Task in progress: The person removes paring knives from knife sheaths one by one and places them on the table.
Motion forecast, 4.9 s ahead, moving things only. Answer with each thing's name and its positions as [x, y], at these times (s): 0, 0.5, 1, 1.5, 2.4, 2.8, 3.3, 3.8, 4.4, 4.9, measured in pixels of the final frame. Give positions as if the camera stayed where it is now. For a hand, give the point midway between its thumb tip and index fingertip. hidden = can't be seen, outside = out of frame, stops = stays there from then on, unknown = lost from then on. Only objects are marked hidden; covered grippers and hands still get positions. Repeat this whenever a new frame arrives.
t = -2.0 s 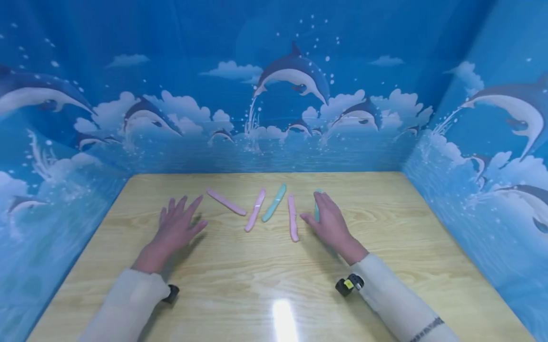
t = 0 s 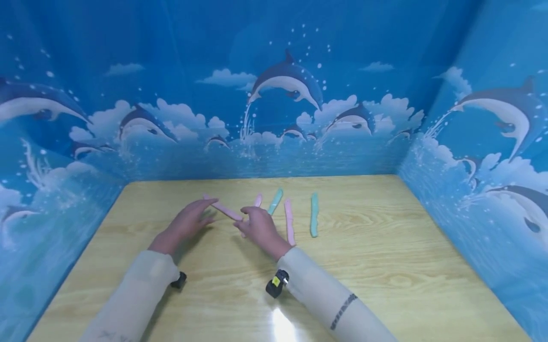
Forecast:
pink paring knife with white blade: [230, 214] [230, 214] [230, 214] [228, 213] [228, 212] [227, 212] [228, 211] [246, 211] [271, 223] [283, 232]
pink knife sheath: [216, 204] [216, 204] [216, 204] [217, 205] [220, 208] [219, 207] [216, 209] [231, 212] [252, 224] [259, 234]
left hand: [213, 210] [212, 209] [213, 206] [217, 205] [218, 206] [218, 207] [216, 209] [229, 214] [248, 228] [257, 238]
right hand: [237, 216] [230, 217] [228, 214] [230, 214] [231, 218] [233, 217] [236, 214] [250, 211] [271, 224] [284, 236]

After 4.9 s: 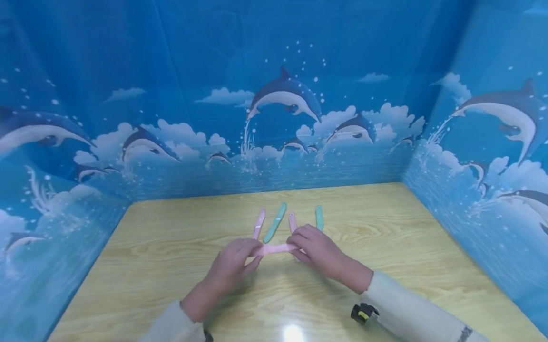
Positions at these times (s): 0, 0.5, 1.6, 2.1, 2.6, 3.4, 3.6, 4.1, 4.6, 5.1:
pink paring knife with white blade: [285, 247] [291, 263] [290, 270] [289, 272] [291, 276] [289, 275] stops
pink knife sheath: [261, 250] [267, 267] [265, 272] [265, 274] [266, 279] stops
left hand: [260, 254] [270, 269] [266, 275] [264, 276] [267, 277] [261, 266] [261, 261] [263, 280] stops
right hand: [288, 250] [297, 265] [295, 271] [294, 271] [296, 271] [294, 270] [293, 271] [293, 271] [291, 265] [281, 276]

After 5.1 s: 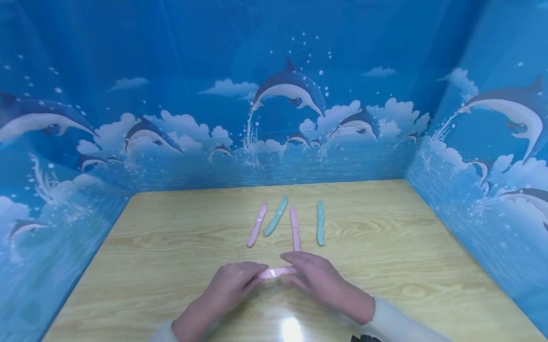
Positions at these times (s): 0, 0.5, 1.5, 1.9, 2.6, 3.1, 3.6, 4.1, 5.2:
pink knife sheath: [265, 275] [265, 272] [264, 270] [265, 269] [265, 271] [264, 270] [263, 272] [261, 271] [253, 270]
left hand: [265, 276] [266, 275] [263, 271] [264, 270] [265, 271] [264, 271] [263, 272] [261, 272] [254, 270]
right hand: [282, 269] [286, 270] [285, 267] [287, 266] [290, 267] [290, 268] [292, 267] [293, 266] [296, 264]

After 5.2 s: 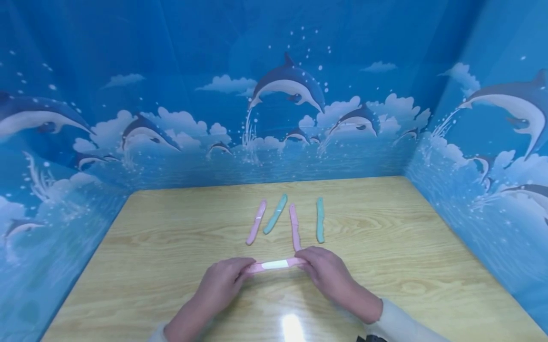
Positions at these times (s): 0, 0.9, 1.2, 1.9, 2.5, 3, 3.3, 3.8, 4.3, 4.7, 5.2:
pink paring knife with white blade: [292, 262] [295, 258] [296, 257] [296, 259] [296, 261] [296, 259] [296, 258] [300, 251] stops
pink knife sheath: [253, 269] [249, 266] [246, 263] [241, 260] [243, 264] stops
left hand: [253, 269] [248, 267] [248, 262] [244, 258] stops

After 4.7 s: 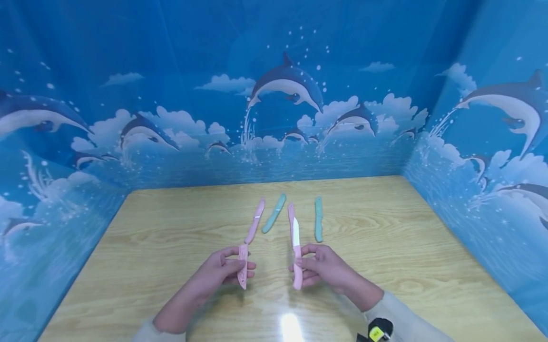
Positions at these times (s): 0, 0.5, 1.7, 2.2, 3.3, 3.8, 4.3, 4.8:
pink paring knife with white blade: [297, 251] [296, 253] [247, 247] [237, 242] [222, 236] [219, 231] [218, 234] [220, 237]
pink knife sheath: [242, 266] [243, 265] [227, 257] [221, 252] [205, 241] [206, 241] [210, 245] [212, 246]
left hand: [245, 257] [245, 255] [227, 248] [219, 244] [200, 236] [203, 238] [206, 239] [208, 240]
right hand: [294, 261] [292, 262] [242, 256] [231, 250] [217, 240] [216, 238] [216, 242] [219, 243]

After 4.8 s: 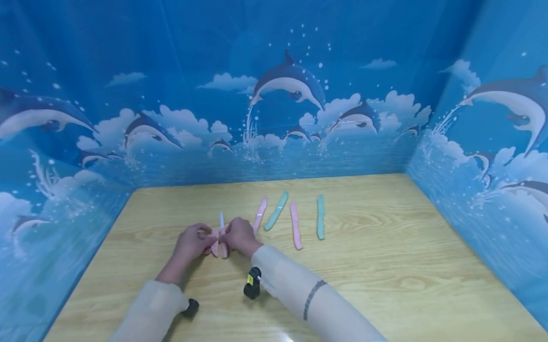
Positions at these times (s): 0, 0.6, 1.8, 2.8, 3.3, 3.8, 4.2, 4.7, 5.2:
pink paring knife with white blade: [223, 234] [222, 234] [224, 221] stops
left hand: [211, 237] [211, 238] [220, 226] [244, 217] [251, 221] [255, 224] [254, 230] [255, 234] [254, 235]
right hand: [222, 241] [223, 240] [235, 228] [259, 215] [265, 205] [262, 207] [259, 210] [262, 212] [264, 210]

